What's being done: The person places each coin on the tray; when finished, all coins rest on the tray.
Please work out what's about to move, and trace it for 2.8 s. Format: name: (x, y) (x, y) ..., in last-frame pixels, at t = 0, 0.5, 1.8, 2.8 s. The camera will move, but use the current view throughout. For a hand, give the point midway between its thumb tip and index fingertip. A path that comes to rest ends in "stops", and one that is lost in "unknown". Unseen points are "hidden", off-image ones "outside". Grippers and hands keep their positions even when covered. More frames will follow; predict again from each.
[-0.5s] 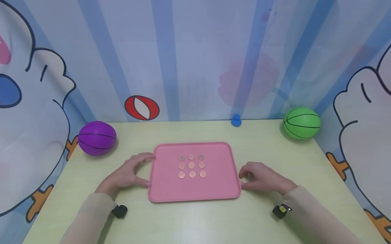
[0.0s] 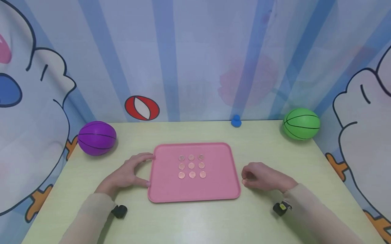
small gold coin: (244, 182) hidden (248, 174) (195, 178)
right hand: (240, 177) (241, 177) (242, 170) (195, 174)

